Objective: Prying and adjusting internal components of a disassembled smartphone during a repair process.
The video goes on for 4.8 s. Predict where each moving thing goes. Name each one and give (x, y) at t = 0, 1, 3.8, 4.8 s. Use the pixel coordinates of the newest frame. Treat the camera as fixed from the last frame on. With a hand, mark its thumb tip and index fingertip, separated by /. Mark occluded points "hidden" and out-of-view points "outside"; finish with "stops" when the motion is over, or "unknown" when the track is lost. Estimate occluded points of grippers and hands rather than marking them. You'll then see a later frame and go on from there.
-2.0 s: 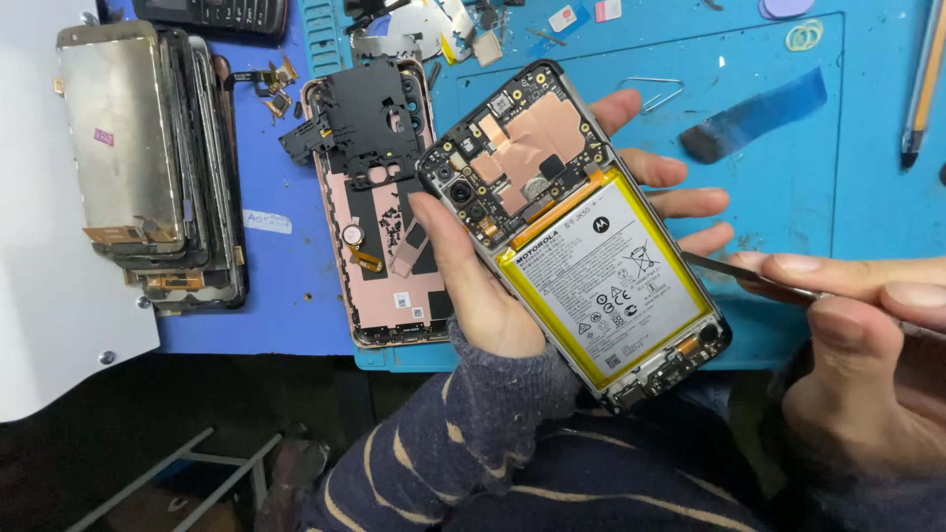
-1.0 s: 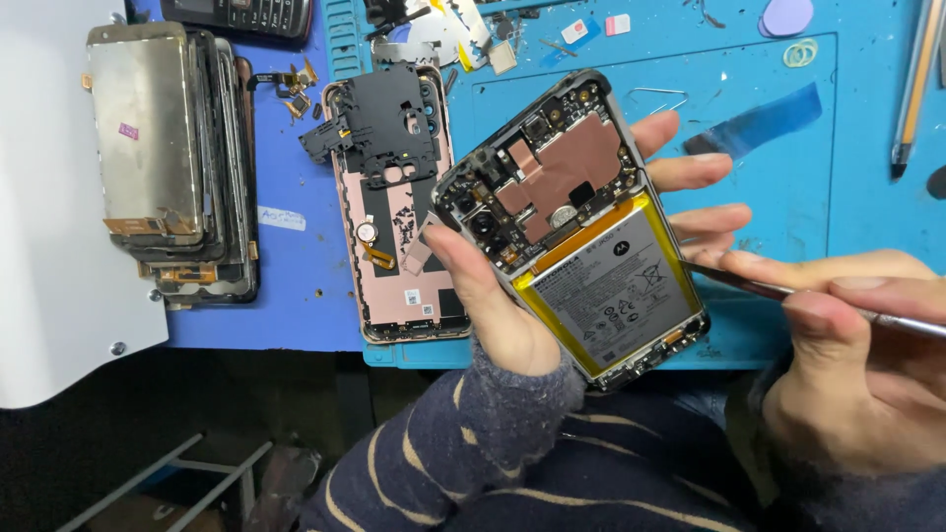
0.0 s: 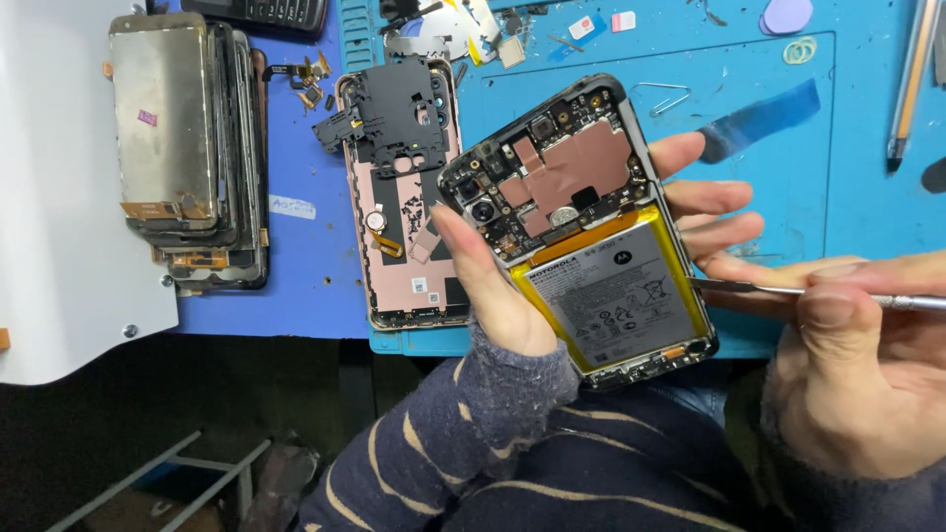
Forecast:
opened Motorola smartphone with exposed battery: (579, 236) (592, 230) (645, 276) (635, 263)
metal pry knife: (854, 299) (859, 253) (775, 98) (775, 98)
left hand: (418, 210)/(687, 147) (433, 177)/(662, 169) (708, 367)/(654, 221) (686, 345)/(676, 271)
right hand: (838, 287)/(832, 304) (886, 241)/(867, 240) outside unknown

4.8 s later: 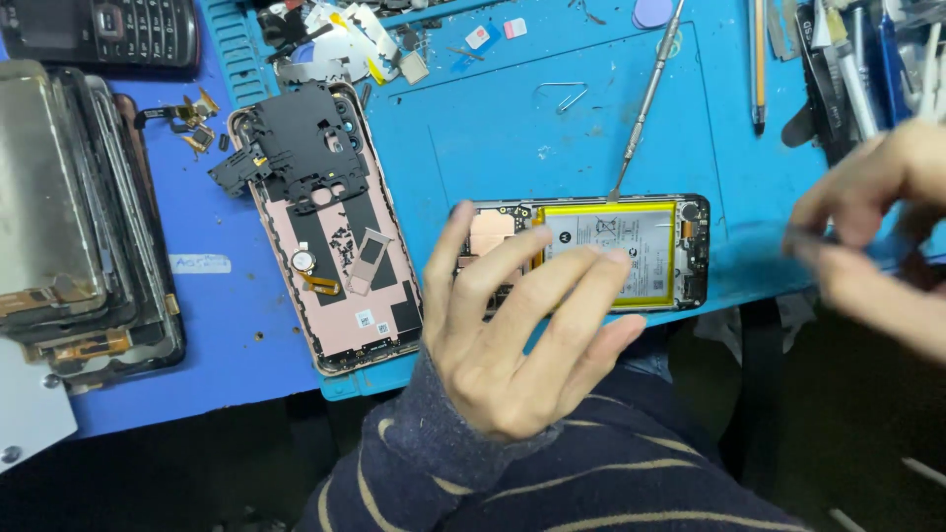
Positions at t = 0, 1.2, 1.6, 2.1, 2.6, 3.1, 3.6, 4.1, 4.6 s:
opened Motorola smartphone with exposed battery: (579, 254) (590, 259) (588, 248) (592, 251) (600, 256) (613, 257) (610, 263) (598, 246) (595, 238)
metal pry knife: (652, 83) (652, 83) (698, 89) (713, 96) (742, 70) (781, 41) (793, 47) (745, 75) (714, 91)
thin blue plastic strip: hidden (702, 169) (698, 168) (688, 186) (676, 206) (695, 199) (700, 205) (682, 194) (675, 185)
left hand: (640, 321)/(619, 254) (638, 328)/(580, 194) (628, 314)/(585, 181) (628, 314)/(592, 190) (630, 325)/(599, 187) (644, 321)/(607, 187) (642, 320)/(618, 197) (633, 303)/(610, 186) (632, 299)/(607, 184)

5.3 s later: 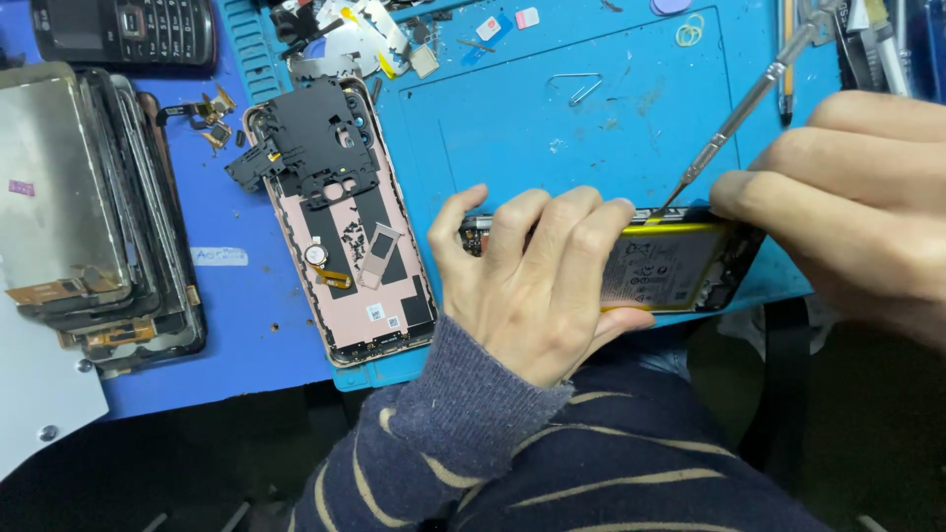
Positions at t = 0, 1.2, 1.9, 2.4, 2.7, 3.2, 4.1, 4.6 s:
opened Motorola smartphone with exposed battery: (609, 262) (623, 277) (609, 260) stops
metal pry knife: (746, 106) (812, 43) (744, 76) (738, 86) (748, 92) (761, 95) (741, 103) (736, 100)
thin blue plastic strip: (709, 214) hidden hidden (683, 211) (702, 208) (701, 209) (699, 211) (690, 213)
right hand: (766, 231)/(717, 185) (766, 252)/(691, 189) (784, 265)/(668, 199) (795, 250)/(695, 203) (772, 215)/(706, 202) (785, 237)/(697, 205) (718, 225)/(702, 206) (711, 217)/(706, 197)

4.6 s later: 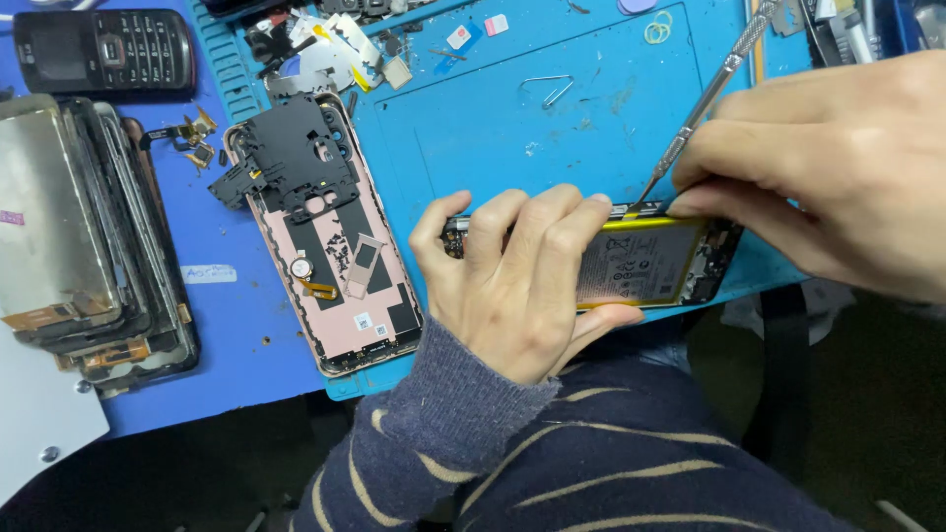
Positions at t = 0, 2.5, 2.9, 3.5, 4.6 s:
opened Motorola smartphone with exposed battery: (591, 259) (569, 263) (557, 276) (528, 276) (520, 273)
metal pry knife: (714, 89) (633, 103) (633, 103) (683, 63) (680, 55)
thin blue plastic strip: (673, 205) (754, 157) (670, 188) (590, 207) (600, 206)
left hand: (640, 311)/(597, 200) (547, 326)/(467, 192) (539, 346)/(471, 218) (534, 342)/(463, 211) (501, 277)/(461, 218)
right hand: (694, 209)/(688, 188) (772, 157)/(784, 165) (710, 186)/(674, 167) (621, 201)/(589, 188) (643, 213)/(602, 194)

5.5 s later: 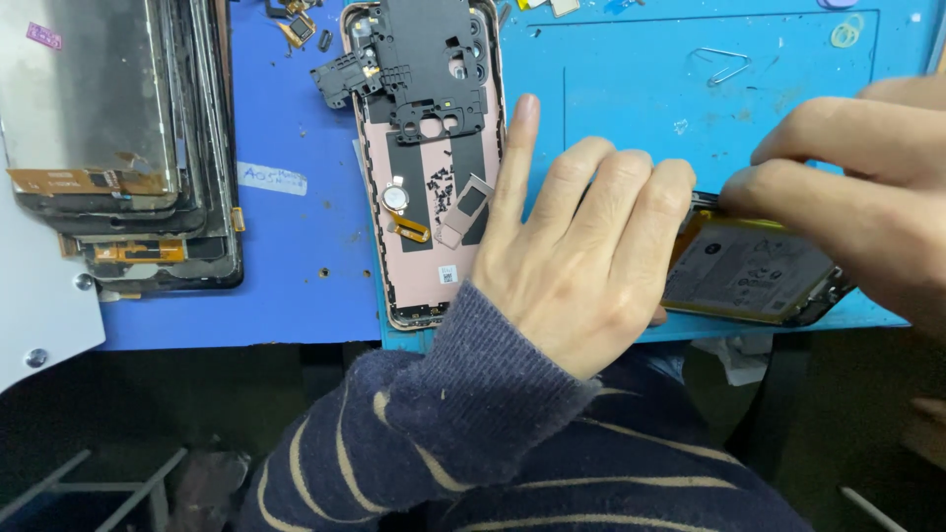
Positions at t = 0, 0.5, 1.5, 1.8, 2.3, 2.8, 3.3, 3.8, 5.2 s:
opened Motorola smartphone with exposed battery: (689, 254) (695, 251) (702, 254) (701, 257) (706, 259) (702, 258) (718, 260) (728, 252) (768, 268)
metal pry knife: (937, 53) hidden hidden hidden hidden outside outside outside outside
thin blue plastic strip: hidden hidden (754, 197) (772, 203) (784, 206) (777, 204) (770, 202) hidden hidden
left hand: (648, 208)/(667, 167) (649, 219)/(674, 164) (665, 312)/(691, 168) (667, 303)/(689, 169) (674, 308)/(697, 173) (676, 313)/(689, 175) (671, 264)/(742, 189) (696, 253)/(745, 185) (736, 210)/(753, 181)
right hand: (770, 228)/(744, 188) (779, 210)/(739, 185) (790, 202)/(755, 178) (815, 215)/(771, 178) (801, 209)/(785, 185) (837, 220)/(772, 188) (798, 195)/(787, 179) (757, 211)/(754, 168) (863, 227)/(813, 163)

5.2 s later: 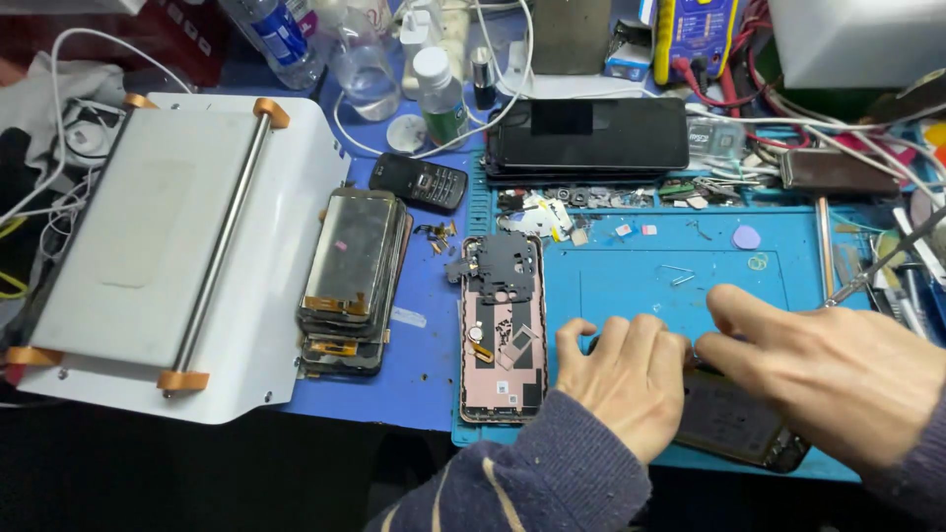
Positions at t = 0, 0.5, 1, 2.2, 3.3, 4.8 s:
opened Motorola smartphone with exposed battery: (695, 406) (694, 409) (691, 402) (686, 388) (698, 386) (698, 388)
metal pry knife: (863, 275) (842, 292) (840, 290) (768, 300) (786, 317) (785, 319)
left hand: (663, 370)/(668, 354) (651, 394)/(669, 351) (668, 429)/(679, 354) (650, 425)/(673, 339) (666, 403)/(708, 363) (670, 399)/(711, 365)

